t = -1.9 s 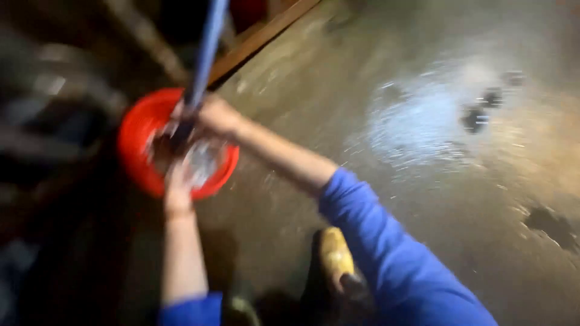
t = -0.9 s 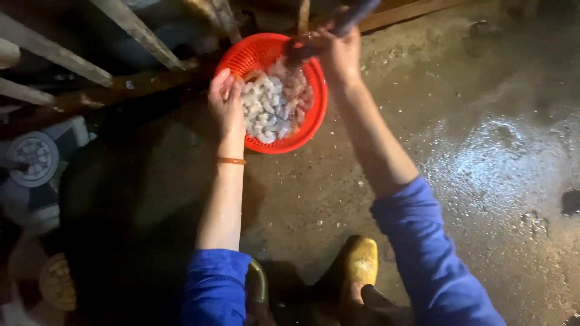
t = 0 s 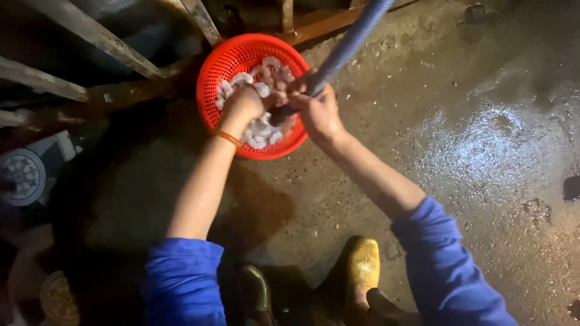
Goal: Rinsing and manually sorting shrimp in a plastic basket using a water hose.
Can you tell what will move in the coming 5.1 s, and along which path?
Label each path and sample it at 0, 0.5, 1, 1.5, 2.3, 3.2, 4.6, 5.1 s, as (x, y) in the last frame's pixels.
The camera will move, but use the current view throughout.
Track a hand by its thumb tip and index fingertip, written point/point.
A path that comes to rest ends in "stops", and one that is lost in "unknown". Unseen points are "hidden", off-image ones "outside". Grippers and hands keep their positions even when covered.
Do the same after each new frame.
red plastic basket of shrimp: (256, 96) (256, 96) (256, 96) (256, 96) (285, 99) (290, 126) hidden hidden
blue water hose: (337, 58) (359, 44) (324, 53) (390, 62) hidden hidden hidden hidden
left hand: (264, 112)/(256, 97) (308, 71)/(294, 78) (262, 89)/(249, 89) (218, 112)/(197, 98) (230, 135)/(224, 126) (234, 147)/(233, 146) unknown
right hand: (292, 94)/(298, 89) (320, 69)/(331, 62) (274, 95)/(286, 83) (379, 90)/(381, 77) (324, 131)/(327, 116) (345, 139)/(350, 127) (528, 125)/(524, 87) unknown

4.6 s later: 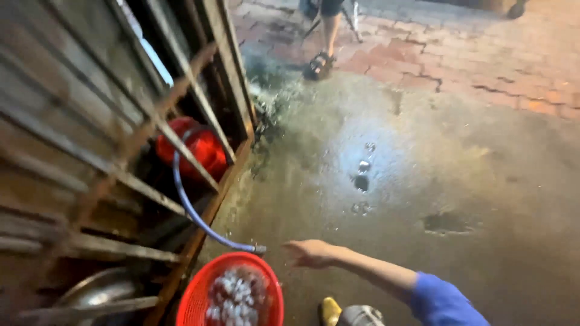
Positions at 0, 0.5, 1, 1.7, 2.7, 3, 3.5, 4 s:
red plastic basket of shrimp: hidden hidden (217, 88) (277, 47) (280, 80) (265, 59) (282, 47) (288, 32)

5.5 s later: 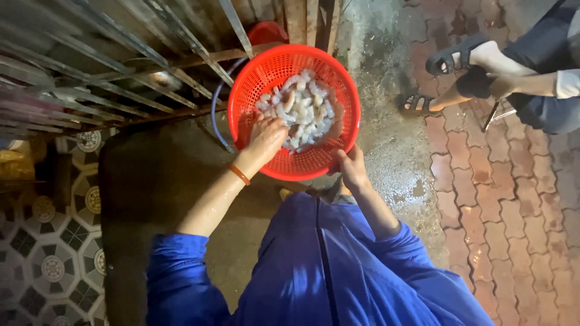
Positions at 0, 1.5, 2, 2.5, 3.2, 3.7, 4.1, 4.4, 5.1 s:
red plastic basket of shrimp: (294, 112) (291, 117) (295, 117) (297, 120) (298, 118) (306, 122) (308, 117) (301, 114) (306, 113)
left hand: (285, 148)/(284, 135) (314, 117)/(314, 117) (294, 110)/(294, 108) (285, 105)/(286, 109) (295, 108)/(294, 111) (213, 89)/(209, 80) (245, 98)/(250, 92) (252, 115)/(251, 125) (185, 96)/(199, 100)
right hand: (333, 150)/(334, 144) (332, 150)/(333, 144) (336, 150)/(337, 145) (338, 151)/(338, 148) (338, 149)/(338, 146) (346, 154)/(342, 147) stops

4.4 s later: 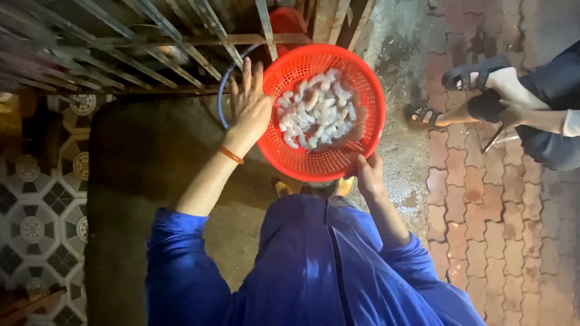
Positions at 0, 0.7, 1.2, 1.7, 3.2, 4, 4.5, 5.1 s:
red plastic basket of shrimp: (318, 112) (322, 112) (307, 110) (322, 106) (312, 102) (303, 111) stops
left hand: (270, 107)/(268, 117) (207, 78)/(220, 85) (271, 133)/(251, 125) (270, 142)/(258, 125) (286, 135)/(284, 134) (297, 128)/(298, 123) (302, 154)/(304, 148) (309, 145)/(311, 142)
right hand: (355, 156)/(353, 152) (355, 155)/(356, 151) (353, 147)/(355, 131) (352, 139)/(355, 132) (349, 143)/(354, 131) (344, 146)/(346, 137) (338, 147)/(342, 137) (339, 145)/(342, 137)

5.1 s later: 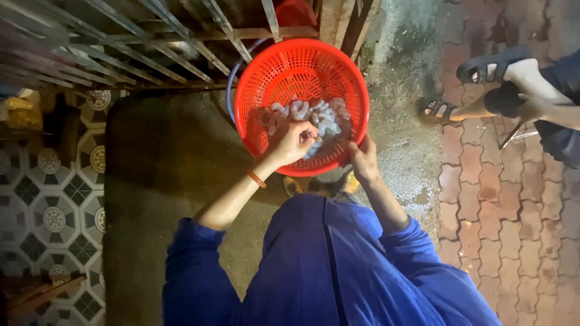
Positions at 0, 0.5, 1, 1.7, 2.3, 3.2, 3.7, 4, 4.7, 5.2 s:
red plastic basket of shrimp: (302, 107) (300, 110) (300, 113) (300, 115) (303, 116) (307, 114) (325, 117) (317, 113) (314, 115) (305, 116)
left hand: (312, 141)/(315, 138) (314, 132)/(318, 124) (313, 140)/(310, 133) (306, 133)/(305, 130) (299, 127)/(303, 126) (304, 103)/(314, 96) (212, 88)/(203, 84) (304, 107)/(308, 104) (301, 105)/(302, 103) (305, 95)/(308, 97)
right hand: (343, 141)/(347, 133) (342, 142)/(345, 136) (342, 145)/(345, 138) (343, 147)/(345, 138) (344, 147)/(348, 138) (349, 146)/(351, 139) (363, 151)/(365, 144) (354, 149)/(359, 143) (354, 150)/(357, 143) (351, 146)/(352, 131)

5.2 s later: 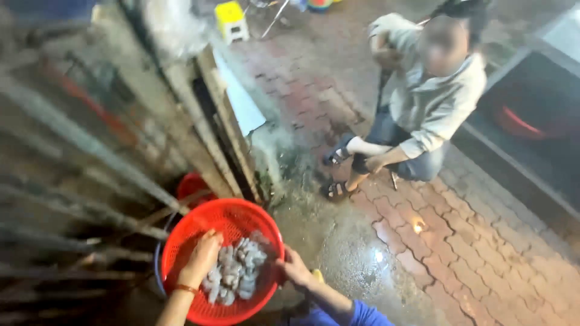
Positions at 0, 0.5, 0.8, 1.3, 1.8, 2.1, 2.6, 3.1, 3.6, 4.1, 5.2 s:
red plastic basket of shrimp: (223, 262) (248, 241) (255, 234) (241, 225) (233, 231) (240, 244) (235, 227) (232, 228) (235, 231) (235, 234) (240, 231)
left hand: (218, 244)/(221, 244) (204, 234)/(205, 227) (140, 272)/(123, 267) (238, 277)/(222, 267) (231, 285)/(226, 278) (236, 293)/(228, 284) (228, 280)/(216, 273) (223, 251)/(218, 241) (224, 249)/(223, 249) (218, 248)/(222, 238) (216, 250)/(219, 242)
right hand: (275, 264)/(270, 250) (291, 255)/(293, 250) (299, 252)/(301, 248) (300, 187)/(308, 181) (272, 228)/(271, 223) (280, 239)/(276, 229) (275, 235)/(273, 228) (279, 242)/(277, 231) (277, 246)/(278, 235) (280, 249)/(280, 239) (284, 249)/(284, 239)

